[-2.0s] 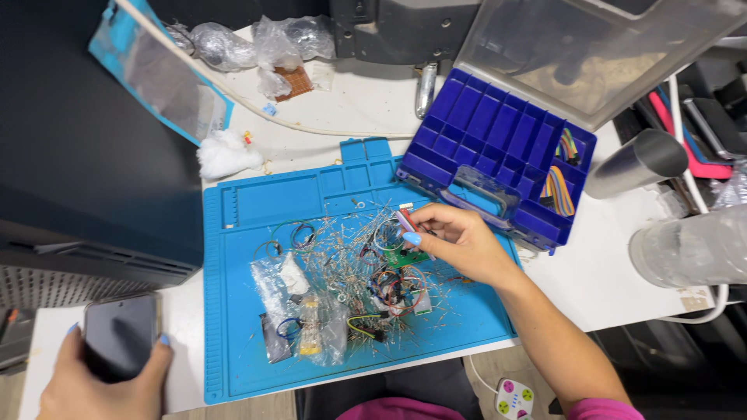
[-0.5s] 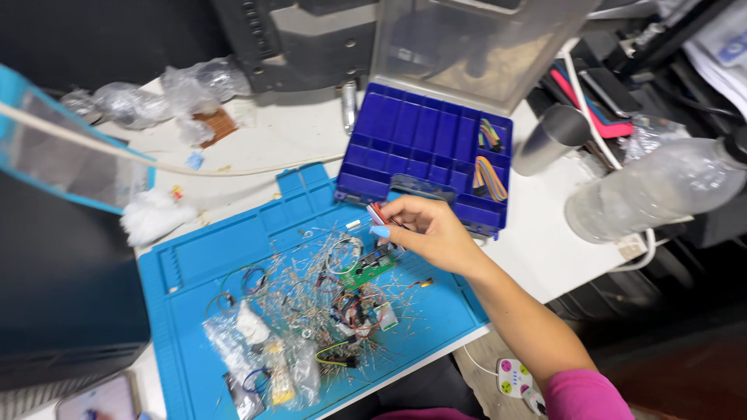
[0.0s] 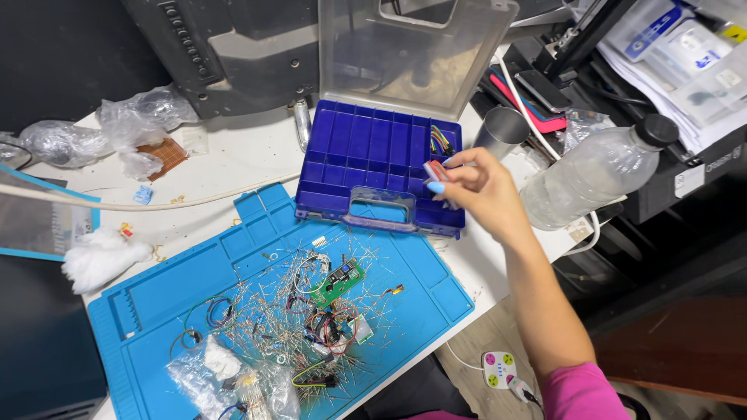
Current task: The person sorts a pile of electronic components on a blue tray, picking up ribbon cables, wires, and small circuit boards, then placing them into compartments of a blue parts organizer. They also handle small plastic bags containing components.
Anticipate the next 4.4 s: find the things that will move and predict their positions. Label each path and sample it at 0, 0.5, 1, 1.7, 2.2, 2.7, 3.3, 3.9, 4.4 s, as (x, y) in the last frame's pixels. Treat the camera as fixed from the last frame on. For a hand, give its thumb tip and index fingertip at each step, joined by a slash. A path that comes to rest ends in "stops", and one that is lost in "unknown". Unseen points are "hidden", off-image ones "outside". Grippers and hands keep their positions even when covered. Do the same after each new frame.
red and white ribbon cable: (435, 173) (450, 170) (441, 174) (439, 174) (442, 176) (439, 175) (440, 175) (462, 165) (456, 180)
right hand: (436, 190)/(445, 165) (454, 177)/(464, 173) (455, 182)/(449, 179) (449, 186)/(448, 183) (449, 177)/(450, 184) (447, 185)/(443, 179) (447, 178)/(447, 176) (477, 155)/(473, 151) (460, 174)/(460, 173)

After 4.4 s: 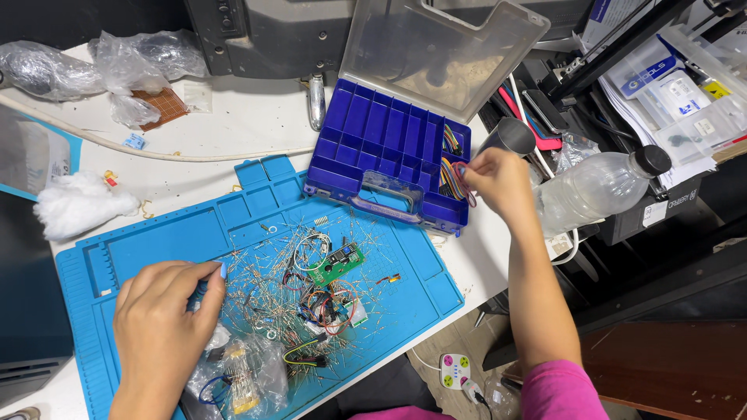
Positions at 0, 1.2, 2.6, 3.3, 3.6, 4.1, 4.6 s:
red and white ribbon cable: (462, 181) (447, 176) stops
yellow and green ribbon cable: (305, 352) (305, 352) (299, 349) (288, 283) (287, 284) (314, 237) (455, 132)
left hand: (214, 273)/(216, 272) (215, 272)/(218, 269) (217, 271)/(219, 272) (295, 324)/(277, 269) (296, 315)/(284, 267) (272, 299)/(259, 265) (259, 293)/(259, 274)
right hand: (468, 174)/(469, 174) (454, 179)/(449, 178) (297, 359)/(296, 337) (302, 288)/(297, 283) (300, 296)/(291, 278) (323, 250)/(317, 234) (454, 143)/(458, 130)

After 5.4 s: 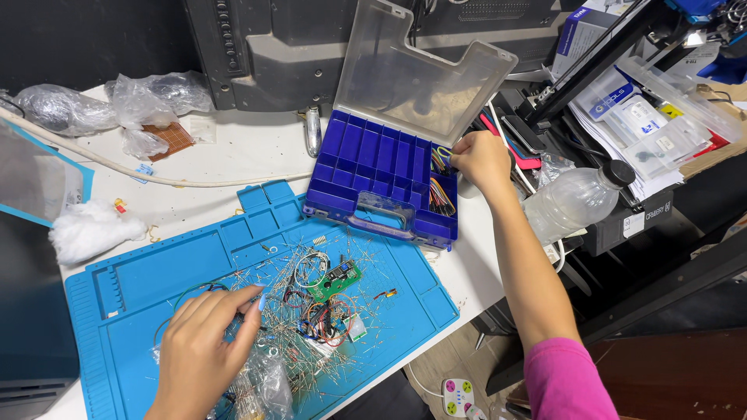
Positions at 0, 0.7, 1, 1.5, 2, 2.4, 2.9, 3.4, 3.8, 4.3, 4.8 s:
orange and brown jumper wire: (331, 320) (331, 320) (331, 320) (331, 320) (331, 320) (331, 320) (331, 320) (327, 318) (322, 312) (322, 267) (318, 269)
left hand: (256, 305)/(260, 292) (254, 305)/(258, 294) (254, 304)/(257, 294) (254, 303)/(257, 293) (254, 301)/(255, 291) (249, 297)/(253, 291) (240, 295)/(244, 292) (248, 311)/(243, 302) (248, 308)/(244, 307) (243, 298)/(243, 297) (243, 295)/(243, 296)
right hand: (456, 162)/(453, 157) (446, 166)/(446, 164) (449, 160)/(452, 162) (457, 152)/(457, 159) (453, 156)/(442, 155) (429, 143)/(429, 140) (319, 291)/(307, 285) (325, 304)/(319, 300) (322, 290)/(317, 287) (336, 242)/(337, 239) (335, 262)/(337, 261)

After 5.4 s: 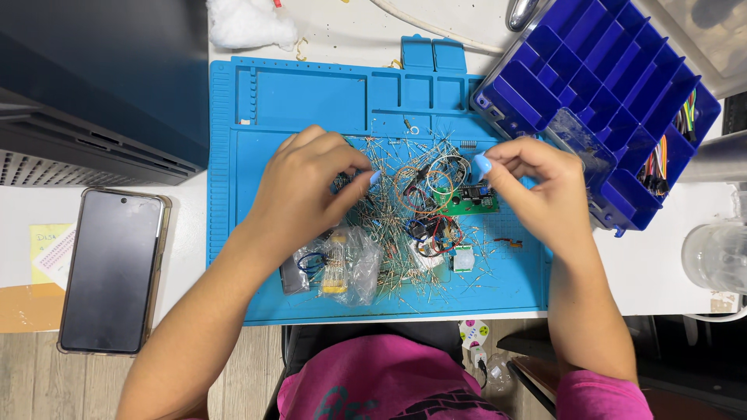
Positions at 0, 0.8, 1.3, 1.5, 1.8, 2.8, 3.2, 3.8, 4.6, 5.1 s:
green LCD display module: (469, 199) (461, 197) (461, 204) (455, 219) (442, 219) (495, 171) (477, 162) (472, 163) (448, 181) (435, 194)
clear plastic bag of resistors: (349, 264) (349, 271) (378, 241) (380, 241) (384, 233) (383, 246) stops
left hand: (369, 173)/(368, 170) (355, 254)/(349, 239) (366, 221)/(360, 213) (391, 233)/(392, 202) (411, 255)/(420, 195) (328, 140)/(304, 152) (364, 163)/(351, 167) (379, 172)/(370, 179) (417, 221)/(416, 163) (428, 234)/(422, 194)
right hand: (485, 162)/(484, 160) (471, 212)/(459, 188) (481, 192)/(462, 194) (472, 191)/(450, 203) (462, 189)/(437, 198) (504, 174)/(494, 156) (501, 152)/(494, 149) (456, 194)/(499, 105) (492, 154)/(454, 145) (407, 228)/(437, 159)

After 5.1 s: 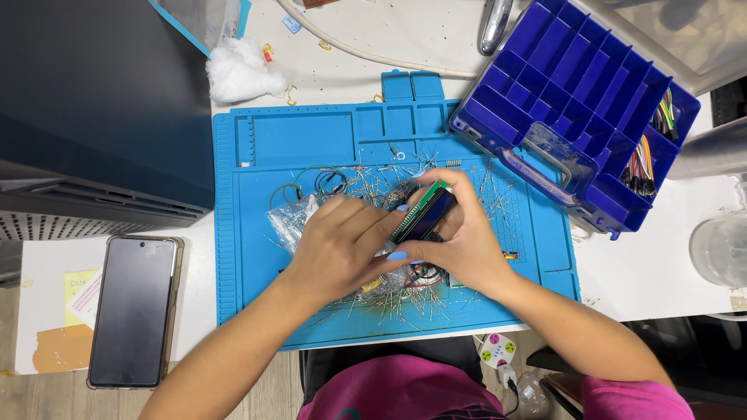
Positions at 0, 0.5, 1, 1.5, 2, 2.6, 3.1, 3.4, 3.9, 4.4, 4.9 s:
green LCD display module: (423, 213) (423, 226) (426, 223) (429, 212) (425, 209) (411, 208) (417, 229) (500, 181) (711, 105) (674, 114) (656, 111)
left hand: (415, 252)/(404, 216) (426, 258)/(408, 218) (426, 258)/(411, 217) (408, 245)/(407, 197) (400, 235)/(399, 186) (383, 216)/(387, 171) (395, 231)/(404, 187) (377, 217)/(384, 191) (378, 222)/(391, 201) (373, 226)/(388, 208) (370, 224)/(387, 208)
right hand: (397, 249)/(420, 180) (440, 193)/(419, 180) (444, 185)/(420, 177) (467, 177)/(423, 183) (466, 181)/(422, 184) (447, 196)/(422, 193) (416, 242)/(408, 217) (482, 180)/(488, 176) (693, 83)/(690, 99) (664, 90)/(680, 115) (652, 82)/(658, 108)

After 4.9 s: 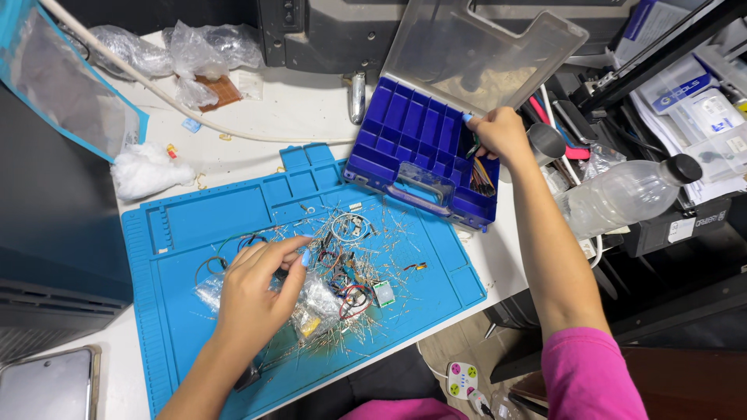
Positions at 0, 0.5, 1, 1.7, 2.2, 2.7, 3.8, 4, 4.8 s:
small dark antistatic bag: (247, 376) (247, 376) (247, 376) (247, 376) (249, 376) (246, 381) (314, 263) (320, 267) (323, 267)
left hand: (297, 262)/(308, 244) (292, 257)/(299, 246) (230, 241)/(239, 230) (228, 306)/(212, 321) (241, 364)/(224, 360) (233, 357)/(231, 361) (290, 260)/(286, 246) (298, 263)/(292, 247) (306, 261)/(302, 245)
right hand: (469, 122)/(478, 137) (469, 123)/(481, 136) (476, 120)/(487, 128) (488, 122)/(504, 127) (482, 128)/(493, 135) (492, 122)/(503, 139) (335, 266)/(324, 245) (335, 267)/(325, 263) (333, 271)/(329, 269)

